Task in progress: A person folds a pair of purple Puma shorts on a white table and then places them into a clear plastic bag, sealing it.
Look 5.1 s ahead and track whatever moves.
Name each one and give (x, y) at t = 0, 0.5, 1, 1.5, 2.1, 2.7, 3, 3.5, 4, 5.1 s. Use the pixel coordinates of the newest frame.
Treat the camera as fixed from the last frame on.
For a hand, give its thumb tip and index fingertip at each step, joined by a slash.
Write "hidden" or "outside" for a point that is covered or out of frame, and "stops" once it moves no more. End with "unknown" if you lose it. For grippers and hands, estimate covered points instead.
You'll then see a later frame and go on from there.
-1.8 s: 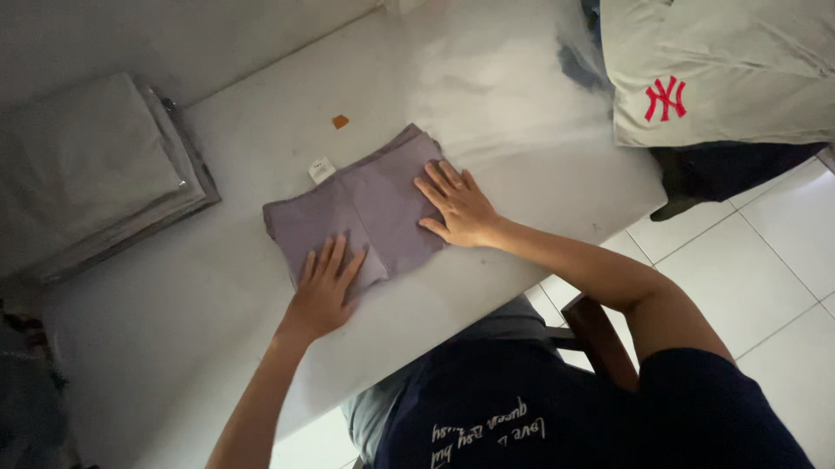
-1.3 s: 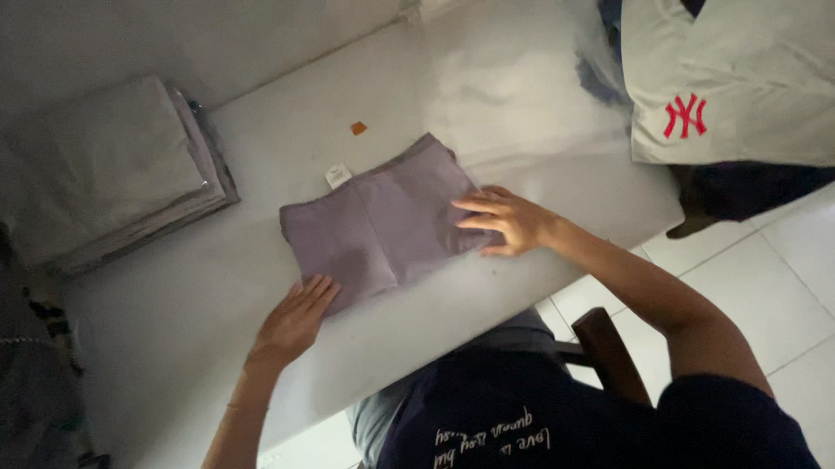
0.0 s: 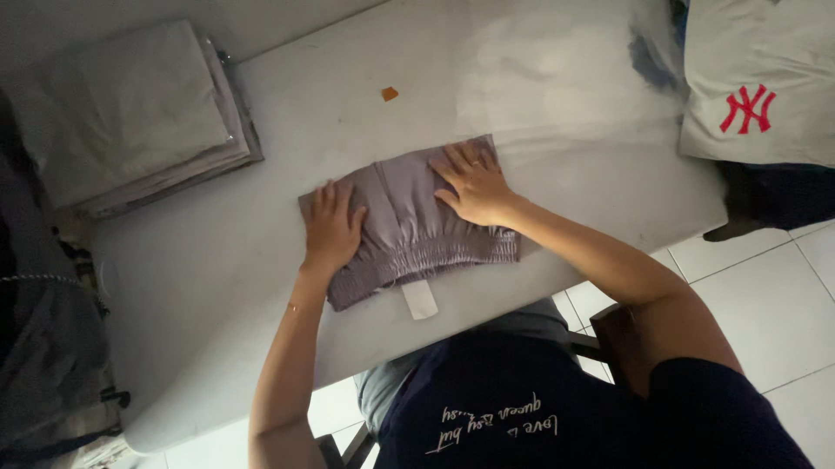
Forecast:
purple shorts: (410, 221) (408, 212) (408, 215) (405, 210) (410, 211) (408, 206) (407, 209) (410, 212) (413, 210) (416, 206)
left hand: (361, 209)/(349, 185) (326, 261)/(324, 274) (395, 307)/(354, 257) (344, 253)/(357, 247) (349, 261)/(370, 250) (353, 267)/(367, 261) (349, 265)/(365, 259) (367, 289)/(390, 271) (385, 280)/(404, 261) (394, 273)/(407, 269)
right hand: (436, 192)/(433, 165) (443, 262)/(428, 250) (432, 291)/(428, 289) (440, 284)/(435, 277) (373, 285)/(370, 282) (355, 282)/(372, 269) (367, 267)/(356, 238) (483, 252)/(464, 237) (458, 302)/(447, 300) (487, 250)/(495, 254)

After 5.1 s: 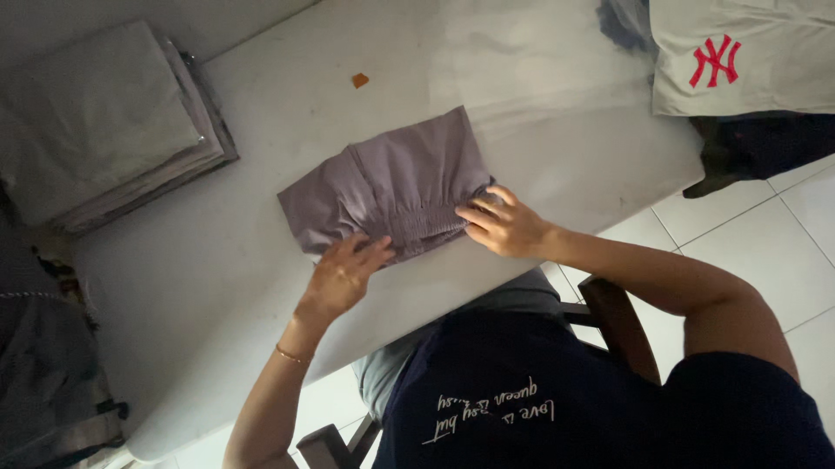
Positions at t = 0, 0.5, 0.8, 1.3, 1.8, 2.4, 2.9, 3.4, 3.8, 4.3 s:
clear plastic bag: hidden hidden hidden hidden (530, 14) (526, 23) (533, 34) (442, 151) (396, 142) (346, 220)
left hand: (375, 259)/(388, 254) (363, 295)/(369, 268) (390, 219)/(362, 181) (355, 183)/(339, 153) (432, 106)/(435, 96) (531, 61)/(520, 36) (503, 27)/(510, 17) (342, 156)/(357, 128) (412, 218)/(408, 188) (334, 214)/(331, 197)
right hand: (466, 227)/(474, 230) (479, 219)/(471, 215) (414, 200)/(409, 159) (406, 188)/(408, 150) (539, 44)/(560, 14) (554, 50)/(566, 30) outside/(596, 1) (520, 83)/(518, 64) (474, 89)/(496, 68) (440, 181)/(428, 164)

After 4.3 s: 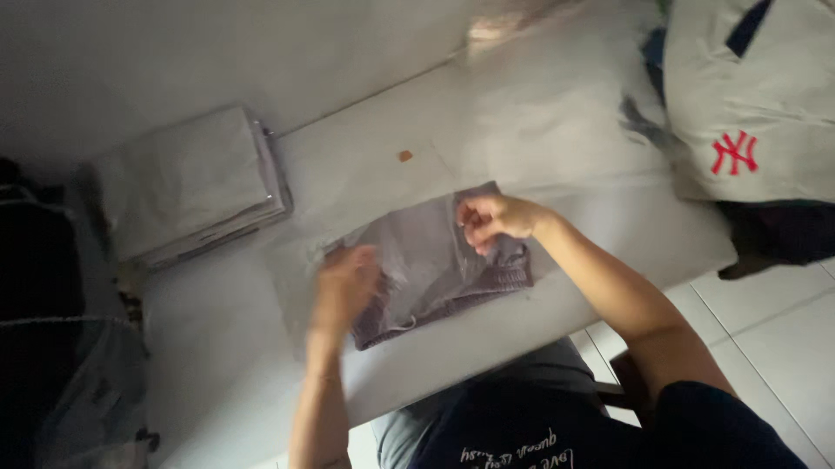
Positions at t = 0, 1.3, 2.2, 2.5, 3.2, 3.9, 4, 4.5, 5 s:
purple shorts: (425, 263) (425, 263) (444, 241) (449, 237) (562, 142) (468, 244) (459, 248) (436, 247) (437, 231)
clear plastic bag: (385, 271) (391, 231) (357, 247) (356, 247) (374, 280) (362, 266) (358, 266) (349, 269) (385, 257)
left hand: (374, 266)/(373, 250) (331, 244)/(332, 247) (335, 249)/(329, 252) (338, 250)/(333, 251) (464, 307)/(463, 303) (391, 274)/(388, 250) (387, 282)/(380, 248) (405, 283)/(402, 238) (446, 283)/(466, 236)
right hand: (472, 242)/(462, 226) (480, 253)/(501, 234) (394, 297)/(427, 264) (429, 262)/(435, 255) (588, 148)/(590, 77) (497, 232)/(461, 202) (486, 244)/(469, 233) (431, 230)/(411, 223) (450, 226)/(439, 207)

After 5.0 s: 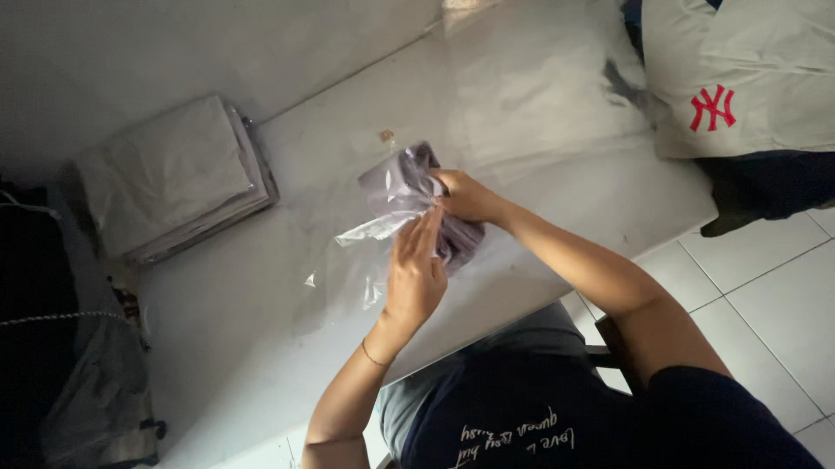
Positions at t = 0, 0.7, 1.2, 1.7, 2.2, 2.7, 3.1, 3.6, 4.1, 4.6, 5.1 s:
purple shorts: (420, 206) (414, 233) (398, 248) (400, 241) (406, 214) (409, 210) (391, 206) (385, 199) (407, 242) (383, 242) (369, 233)
clear plastic bag: (365, 234) (378, 240) (390, 243) (407, 242) (412, 225) (406, 216) (387, 208) (384, 203) (391, 251) (389, 251) (383, 242)
left hand: (429, 257)/(444, 208) (444, 158)/(436, 167) (475, 208)/(461, 182) (464, 229)/(460, 203) (457, 318)/(442, 314) (414, 312)/(402, 321) (404, 305)/(379, 308) (368, 297)/(366, 301) (456, 354)/(425, 358) (508, 325)/(486, 275) (521, 319)/(488, 272)
right hand: (431, 200)/(420, 182) (424, 233)/(432, 226) (403, 226)/(399, 206) (424, 184)/(426, 174) (440, 168)/(444, 163) (454, 271)/(410, 240) (418, 267)/(385, 238) (402, 265)/(386, 231) (452, 315)/(400, 272) (432, 282)/(387, 248) (414, 268)/(379, 240)

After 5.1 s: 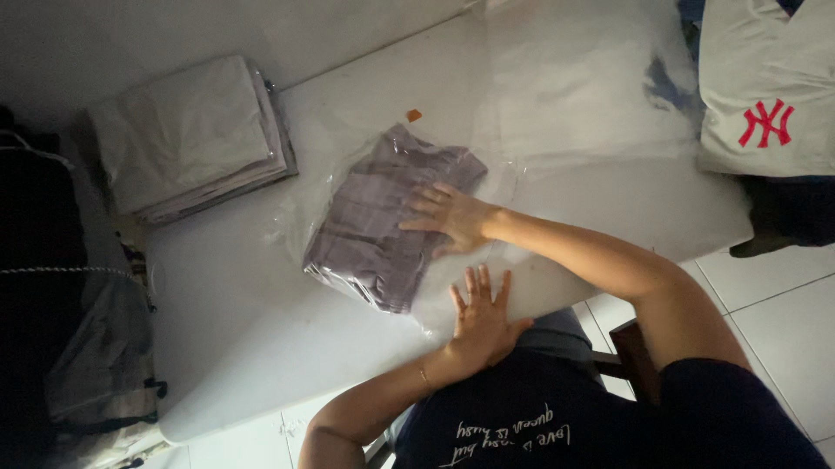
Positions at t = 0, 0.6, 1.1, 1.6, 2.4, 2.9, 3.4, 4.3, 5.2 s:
purple shorts: (388, 218) (386, 223) (386, 221) (393, 221) (381, 201) (380, 199) (381, 197) (391, 201) (391, 197)
clear plastic bag: (402, 228) (414, 233) (413, 234) (427, 233) (428, 216) (428, 214) (425, 213) (442, 211) (443, 210)
left hand: (535, 322)/(505, 271) (480, 236)/(471, 218) (473, 212)/(476, 212) (511, 257)/(499, 252) (553, 326)/(531, 273) (576, 312)/(556, 265) (454, 288)/(447, 255) (339, 283)/(334, 258) (304, 266)/(310, 271)
right hand: (431, 258)/(398, 226) (430, 210)/(417, 179) (369, 168)/(385, 149) (407, 219)/(396, 194) (422, 236)/(406, 203) (431, 216)/(409, 194) (411, 289)/(381, 282) (390, 271)/(370, 260) (369, 279)/(344, 268)

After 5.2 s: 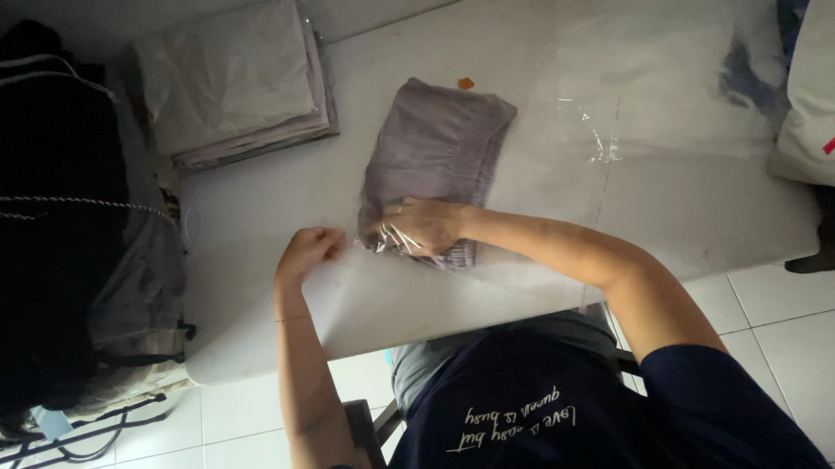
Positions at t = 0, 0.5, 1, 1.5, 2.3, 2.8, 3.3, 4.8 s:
purple shorts: (436, 169) (434, 171) (433, 171) (434, 173) (432, 172) (432, 173) (430, 176) (435, 194)
left hand: (338, 230)/(341, 236) (342, 232)/(345, 240) (353, 233)/(348, 232) (388, 225)/(359, 200) (516, 286)/(529, 274) (514, 289)/(530, 272) (506, 288)/(516, 261) (423, 110)/(399, 113)
right hand: (404, 251)/(380, 237) (383, 247)/(368, 238) (398, 249)/(375, 231) (478, 264)/(463, 245) (475, 259)/(423, 238) (477, 225)/(440, 200) (466, 213)/(441, 168) (498, 156)/(504, 124)

